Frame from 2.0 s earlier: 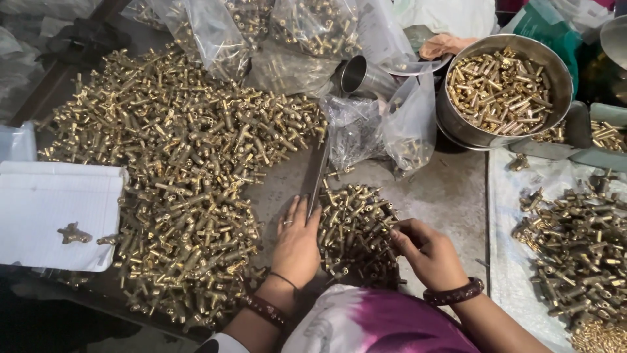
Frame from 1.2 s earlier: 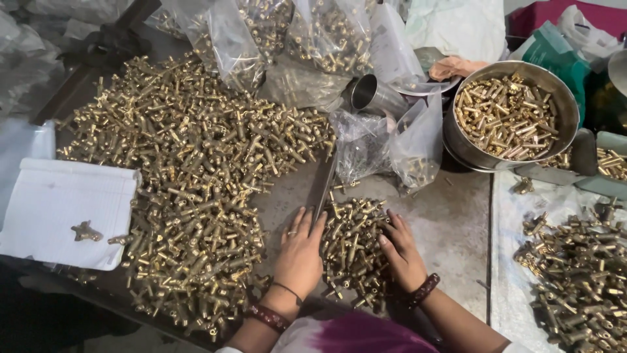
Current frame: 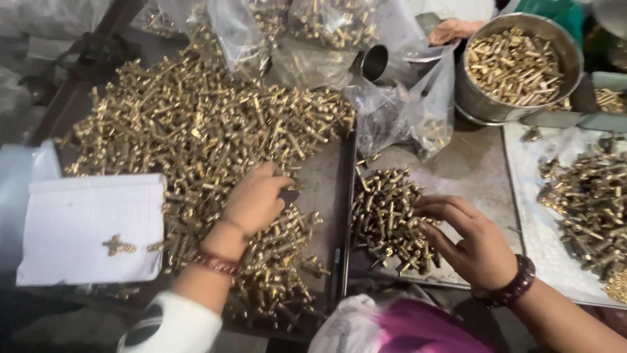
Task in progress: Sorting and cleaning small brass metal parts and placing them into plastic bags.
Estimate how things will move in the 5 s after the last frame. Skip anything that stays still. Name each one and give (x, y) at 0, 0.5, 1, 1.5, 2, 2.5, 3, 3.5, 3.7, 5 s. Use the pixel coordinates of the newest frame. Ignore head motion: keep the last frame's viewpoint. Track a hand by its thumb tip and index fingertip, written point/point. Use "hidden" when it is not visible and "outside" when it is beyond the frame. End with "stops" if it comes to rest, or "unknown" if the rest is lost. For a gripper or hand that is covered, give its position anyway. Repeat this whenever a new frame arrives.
small brass fitting: (292, 185) (380, 269) (385, 264) (383, 259) (374, 242) hidden hidden hidden hidden hidden
small brass fitting: hidden hidden hidden hidden hidden (296, 224) (337, 236) (344, 231) (351, 235) hidden
left hand: (279, 196)/(292, 179) (366, 286)/(388, 257) (357, 289)/(375, 254) (365, 250)/(379, 259) (359, 254)/(364, 230) (282, 216)/(293, 223) (336, 252)/(340, 229) (342, 244)/(348, 219) (337, 241)/(347, 238) (251, 224)/(268, 223)
right hand: (422, 231)/(417, 212) (394, 270)/(388, 275) (401, 264)/(390, 268) (396, 256)/(399, 258) (398, 236)/(386, 257) (329, 239)/(323, 225) (354, 225)/(356, 218) (370, 225)/(370, 239) (367, 228)/(374, 241) (322, 263)/(320, 244)

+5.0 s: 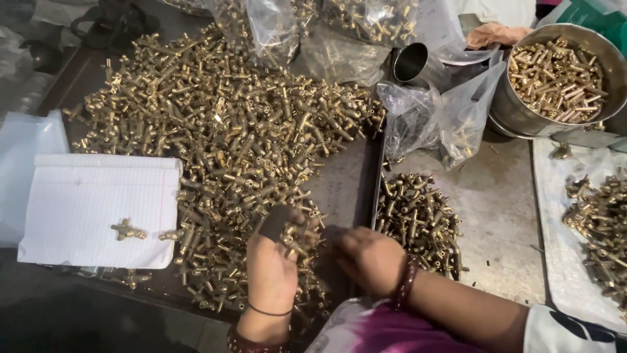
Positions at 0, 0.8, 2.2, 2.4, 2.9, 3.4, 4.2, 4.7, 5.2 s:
small bunch of brass fittings: (297, 238) (360, 232) hidden hidden hidden hidden hidden hidden hidden
small brass fitting: hidden hidden hidden hidden hidden (446, 217) (461, 207) (452, 201) hidden
left hand: (276, 215)/(293, 216) (358, 240)/(364, 218) (381, 202)/(388, 191) (374, 197)/(377, 172) (317, 166)/(316, 156) (447, 236)/(444, 211) (447, 212)/(455, 214) (448, 229)/(463, 200) (368, 166)/(369, 143)
right hand: (342, 261)/(341, 241) (390, 228)/(381, 222) (454, 220)/(445, 227) (468, 219)/(460, 227) (475, 224)/(468, 231) (447, 228)/(454, 216) (479, 203)/(480, 213) (464, 197)/(464, 221) (460, 224)/(453, 224)

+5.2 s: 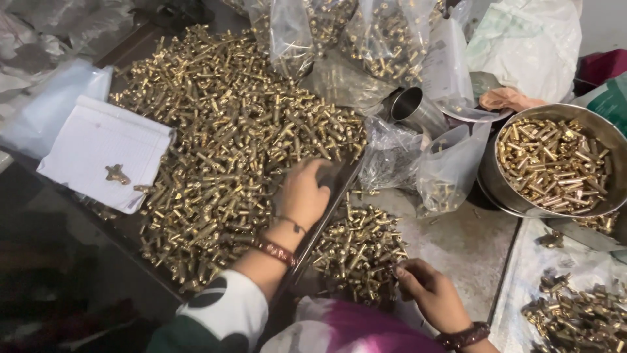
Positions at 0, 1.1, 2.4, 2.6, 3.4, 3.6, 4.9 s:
small brass fitting: hidden hidden hidden hidden hidden (324, 199) (378, 284)
left hand: (322, 187)/(329, 167) (372, 264)/(390, 252) (351, 282)/(372, 260) (342, 271)/(359, 251) (315, 185)/(307, 188) (311, 211)/(302, 211) (359, 275)/(370, 285)
right hand: (399, 273)/(397, 271) (377, 269)/(377, 296) (391, 258)/(387, 283) (389, 262)/(386, 260) (397, 265)/(394, 265) (392, 268)/(387, 267) (387, 290)/(394, 282)

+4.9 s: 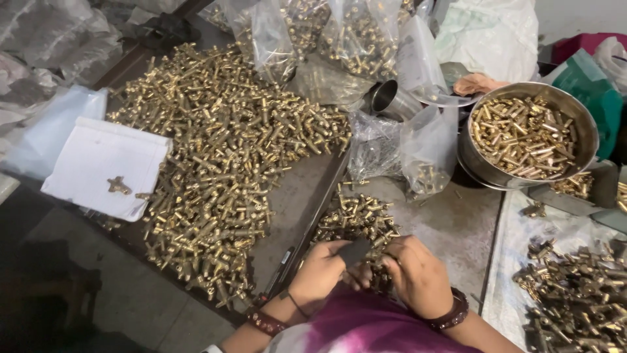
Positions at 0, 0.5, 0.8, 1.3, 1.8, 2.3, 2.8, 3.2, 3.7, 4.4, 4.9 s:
small bunch of brass fittings: hidden hidden hidden hidden (329, 198) (371, 259) (380, 243) (381, 242) (383, 239) hidden hidden
left hand: (358, 249)/(369, 258) (341, 261)/(366, 234) (309, 224)/(318, 199) (280, 175)/(279, 173) (321, 189)/(330, 188) (367, 244)/(374, 228) (354, 259)/(374, 230) (359, 252)/(368, 248) (364, 253)/(378, 234) (269, 225)/(270, 218) (276, 217)/(282, 205)
right hand: (384, 258)/(390, 250) (385, 244)/(383, 262) (383, 246)/(379, 241) (381, 251)/(377, 248) (385, 255)/(381, 255) (375, 258)/(379, 273) (400, 238)/(391, 255) (391, 245)/(386, 262) (394, 242)/(390, 258) (384, 253)/(378, 253) (383, 252)/(377, 250)

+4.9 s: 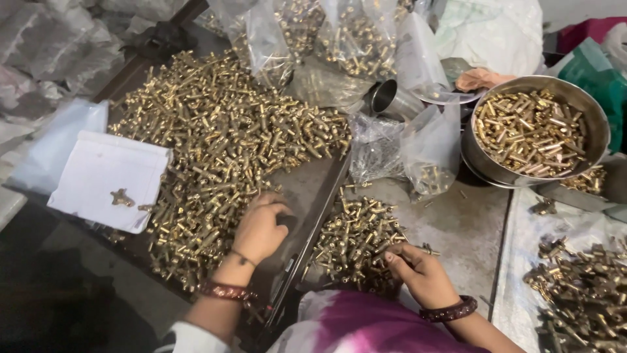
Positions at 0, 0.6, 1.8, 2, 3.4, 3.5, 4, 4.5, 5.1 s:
small bunch of brass fittings: hidden (364, 268) (377, 253) (374, 253) (374, 275) (374, 277) (379, 257) (384, 255) (377, 254)
left hand: (279, 225)/(286, 213) (358, 251)/(369, 258) (360, 263)/(373, 240) (354, 269)/(372, 244) (370, 259)/(379, 250) (373, 262)/(386, 253) (357, 268)/(371, 249) (364, 264)/(371, 266) (363, 265)/(377, 244)
right hand: (389, 259)/(383, 256) (374, 273)/(378, 268) (391, 254)/(390, 271) (391, 252)/(386, 268) (378, 268)/(368, 258) (378, 271)/(366, 265) (390, 253)/(387, 268) (393, 252)/(395, 270) (392, 249)/(389, 270)

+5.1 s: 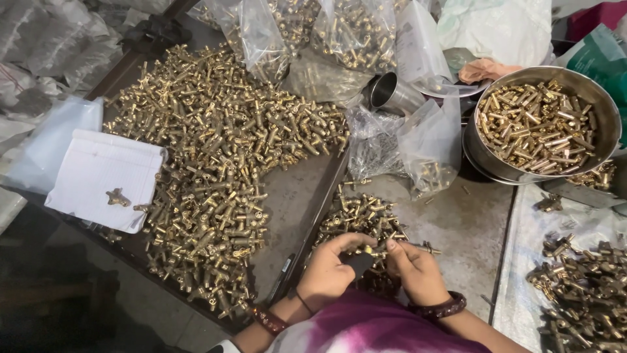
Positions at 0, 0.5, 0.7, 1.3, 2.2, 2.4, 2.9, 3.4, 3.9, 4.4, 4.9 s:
small bunch of brass fittings: hidden hidden hidden (259, 201) (318, 262) (322, 260) (357, 229) (348, 229) hidden hidden hidden
left hand: (361, 262)/(375, 241) (258, 226)/(262, 201) (260, 228)/(264, 209) (248, 222)/(257, 201) (295, 259)/(309, 244) (300, 268)/(321, 245) (329, 241)/(342, 226) (329, 244)/(341, 232) (316, 232)/(316, 198) (306, 151)/(309, 149) (314, 205)/(330, 197)
right hand: (392, 244)/(390, 265) (386, 257)/(383, 253) (385, 260)/(382, 254) (381, 268)/(380, 262) (337, 266)/(329, 274) (336, 269)/(336, 276) (370, 225)/(374, 241) (361, 239)/(370, 248) (381, 241)/(388, 234) (367, 276)/(372, 271) (364, 266)/(369, 256)

